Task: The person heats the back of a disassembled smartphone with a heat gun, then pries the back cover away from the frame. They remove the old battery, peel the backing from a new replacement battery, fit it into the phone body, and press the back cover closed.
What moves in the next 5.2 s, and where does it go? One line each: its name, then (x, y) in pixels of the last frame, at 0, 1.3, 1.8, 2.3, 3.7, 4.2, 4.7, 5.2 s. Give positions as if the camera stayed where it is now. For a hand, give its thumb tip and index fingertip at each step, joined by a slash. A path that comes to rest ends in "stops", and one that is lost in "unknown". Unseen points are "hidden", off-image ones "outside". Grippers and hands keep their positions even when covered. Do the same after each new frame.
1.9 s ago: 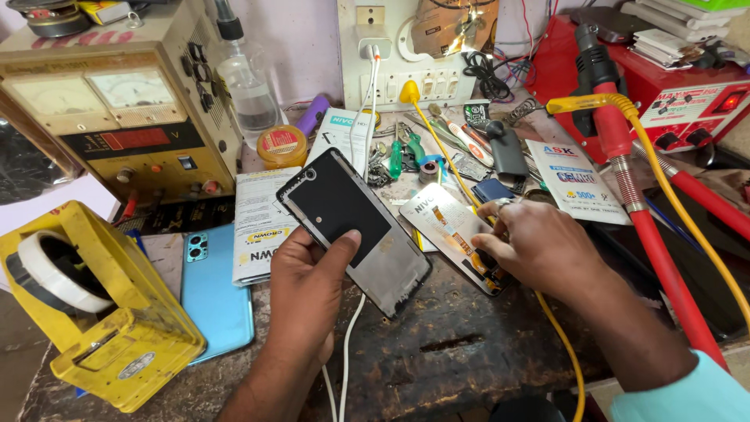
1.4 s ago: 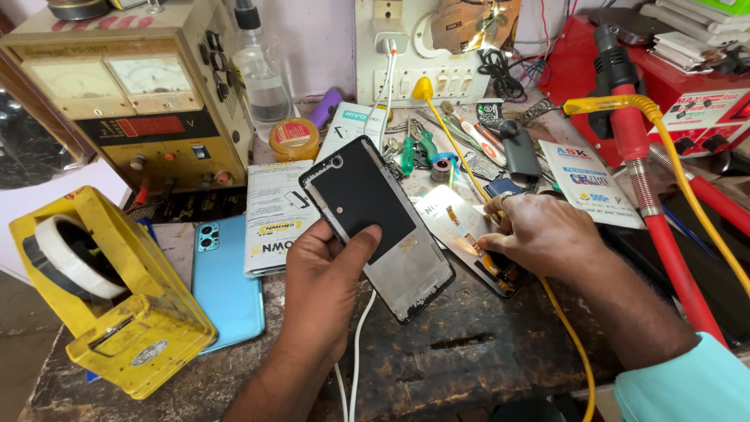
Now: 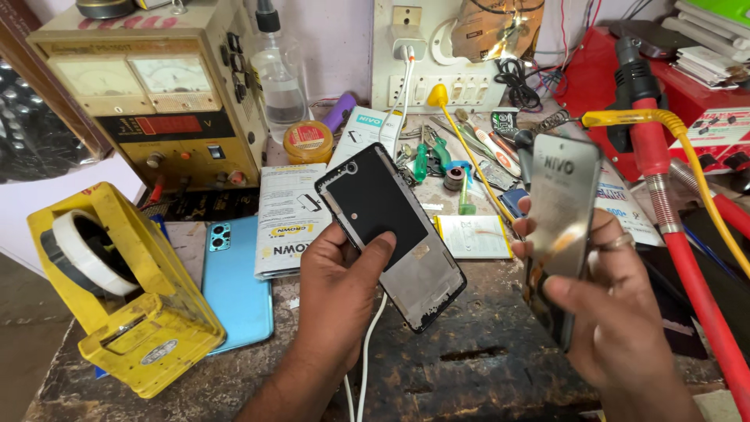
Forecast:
black and silver phone frame: (390, 237) (424, 267) (437, 269) (447, 276) (406, 272) (403, 273) (398, 265) (402, 274)
NIVO replacement phone screen: (559, 238) (479, 266) (494, 269) (473, 276) (424, 260) (418, 259) (410, 252) (411, 256)
left hand: (388, 237)/(388, 218) (401, 244)/(406, 231) (427, 259)/(428, 234) (448, 287)/(426, 252) (410, 260)/(399, 216) (385, 249)/(387, 206) (376, 234)/(379, 210) (378, 235)/(377, 215)
right hand: (552, 279)/(556, 216) (486, 327)/(538, 207) (520, 335)/(547, 198) (503, 338)/(523, 198) (447, 325)/(496, 185) (475, 386)/(500, 290) (492, 329)/(468, 292) (495, 338)/(471, 300)

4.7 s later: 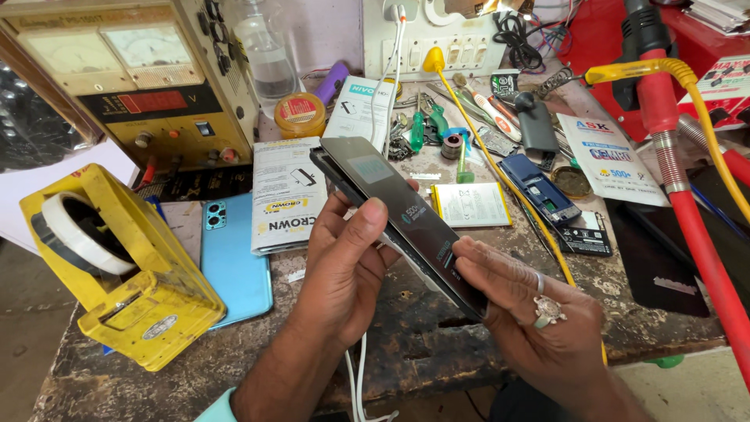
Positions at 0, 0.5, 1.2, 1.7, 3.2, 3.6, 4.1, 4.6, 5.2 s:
black and silver phone frame: (396, 237) (401, 245) (407, 233) (410, 232) (453, 233) (469, 241) (495, 243) (515, 244) (519, 250)
NIVO replacement phone screen: (408, 223) (409, 227) (418, 225) (412, 229) (457, 234) (471, 243) (496, 251) (516, 252) (520, 257)
left hand: (372, 206)/(376, 182) (373, 207)/(373, 187) (358, 212)/(382, 172) (366, 207)/(367, 186) (431, 218)/(445, 220) (451, 226)/(461, 214) (446, 250)/(446, 222) (444, 246)/(452, 225) (437, 265)/(439, 233)
right hand: (493, 297)/(467, 261) (496, 305)/(470, 268) (483, 295)/(466, 279) (514, 300)/(525, 243) (520, 269)/(519, 260) (528, 274)/(525, 260) (560, 263)/(558, 242) (591, 261)/(601, 246) (589, 262)/(605, 259)

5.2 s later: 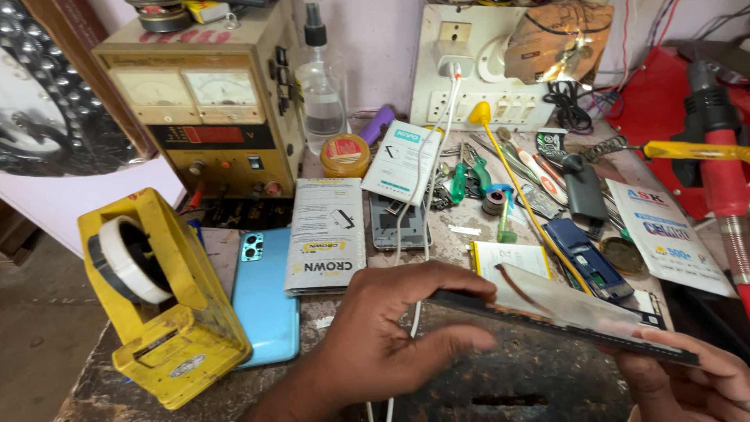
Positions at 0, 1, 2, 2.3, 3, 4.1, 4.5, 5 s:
black and silver phone frame: (560, 320) (521, 326) (523, 328) (526, 328) (519, 332) (522, 326) (513, 320) (516, 337)
NIVO replacement phone screen: (560, 328) (520, 333) (521, 340) (525, 340) (518, 339) (521, 333) (509, 332) (516, 344)
left hand: (476, 332)/(480, 297) (439, 314)/(444, 293) (445, 309)/(457, 290) (448, 308)/(456, 289) (495, 343)/(506, 302) (502, 345)/(499, 323) (505, 347)/(506, 319) (497, 352)/(507, 329)
right hand: (634, 341)/(652, 339) (582, 371)/(626, 343) (550, 369)/(573, 334) (571, 374)/(586, 344) (519, 354)/(547, 324) (553, 335)/(580, 342) (553, 322)/(564, 336) (525, 350)/(560, 319)

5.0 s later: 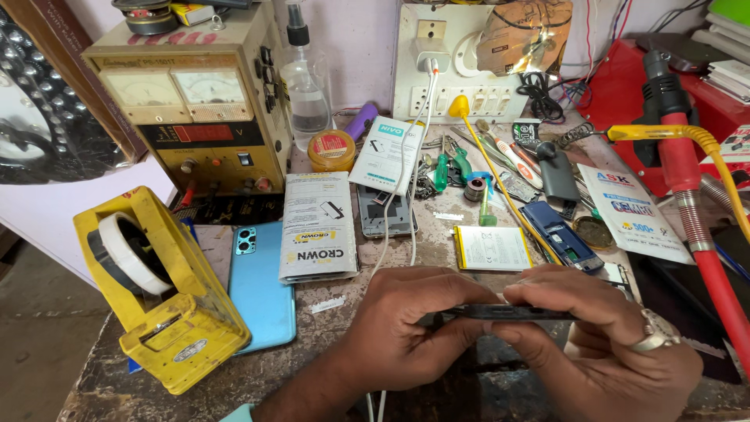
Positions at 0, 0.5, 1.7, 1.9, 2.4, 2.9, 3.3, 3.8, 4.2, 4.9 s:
black and silver phone frame: (498, 311) (499, 318) (496, 306) (496, 299) (490, 299) (498, 314) (492, 318) (568, 266) (492, 278) (479, 294)
NIVO replacement phone screen: (498, 316) (499, 327) (496, 311) (495, 305) (489, 306) (497, 326) (492, 334) (567, 278) (494, 287) (479, 302)
left hand: (481, 326)/(489, 304) (462, 325)/(492, 300) (468, 319)/(481, 294) (460, 313)/(475, 290) (466, 313)/(469, 296) (464, 321)/(477, 299) (451, 318)/(480, 296) (454, 278)/(416, 218) (463, 299)/(456, 262) (485, 320)/(473, 270)
right hand: (507, 322)/(537, 291) (509, 333)/(536, 311) (494, 321)/(513, 297) (616, 290)/(613, 255) (553, 334)/(588, 292) (520, 330)/(547, 302) (514, 332)/(504, 291) (623, 308)/(632, 282) (527, 317)/(532, 290) (478, 329)/(474, 304)

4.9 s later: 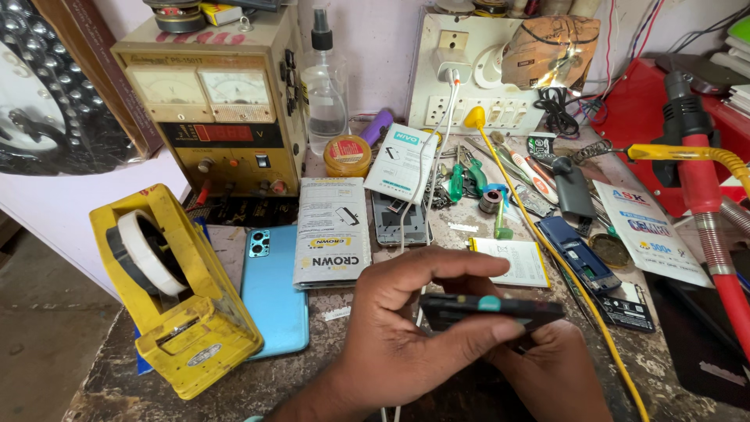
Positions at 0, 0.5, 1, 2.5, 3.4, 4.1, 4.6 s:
black and silver phone frame: (492, 307) (478, 343) (497, 327) (523, 326) (456, 278) (491, 292) (489, 275)
NIVO replacement phone screen: (492, 315) (478, 348) (497, 333) (523, 331) (459, 283) (491, 300) (491, 274)
left hand: (505, 336)/(494, 284) (521, 378)/(512, 335) (533, 361)/(526, 325) (559, 363)/(566, 323) (469, 278)/(466, 253) (449, 288)/(444, 255) (465, 251)/(442, 172)
right hand: (486, 342)/(482, 317) (491, 346)/(486, 329) (496, 339)/(499, 332) (501, 326)/(500, 315) (505, 336)/(503, 312) (557, 336)/(567, 323) (547, 325)/(538, 314)

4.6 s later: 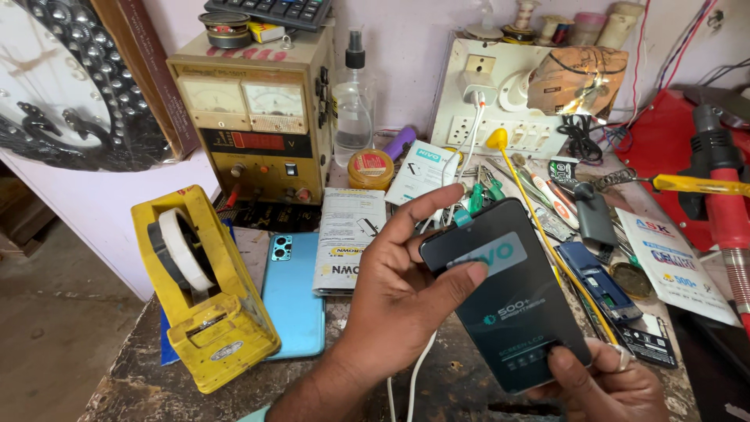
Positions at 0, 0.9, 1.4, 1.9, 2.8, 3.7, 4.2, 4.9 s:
black and silver phone frame: (504, 295) (504, 324) (522, 326) (524, 322) (529, 328) (580, 371) (443, 127) (415, 140)
NIVO replacement phone screen: (506, 295) (505, 329) (521, 340) (523, 338) (529, 339) (580, 377) (445, 128) (419, 142)
left hand: (484, 269)/(464, 190) (504, 304)/(492, 265) (527, 334)/(521, 300) (527, 330)/(521, 296) (531, 339)/(526, 310) (565, 387)/(575, 360) (460, 135)/(448, 114) (426, 150)/(410, 131)
right hand: (562, 353)/(553, 340) (558, 343)/(573, 288) (553, 332)/(570, 280) (551, 340)/(559, 323) (563, 340)/(574, 303) (611, 386)/(622, 354) (558, 230)/(559, 264) (431, 232)/(441, 233)

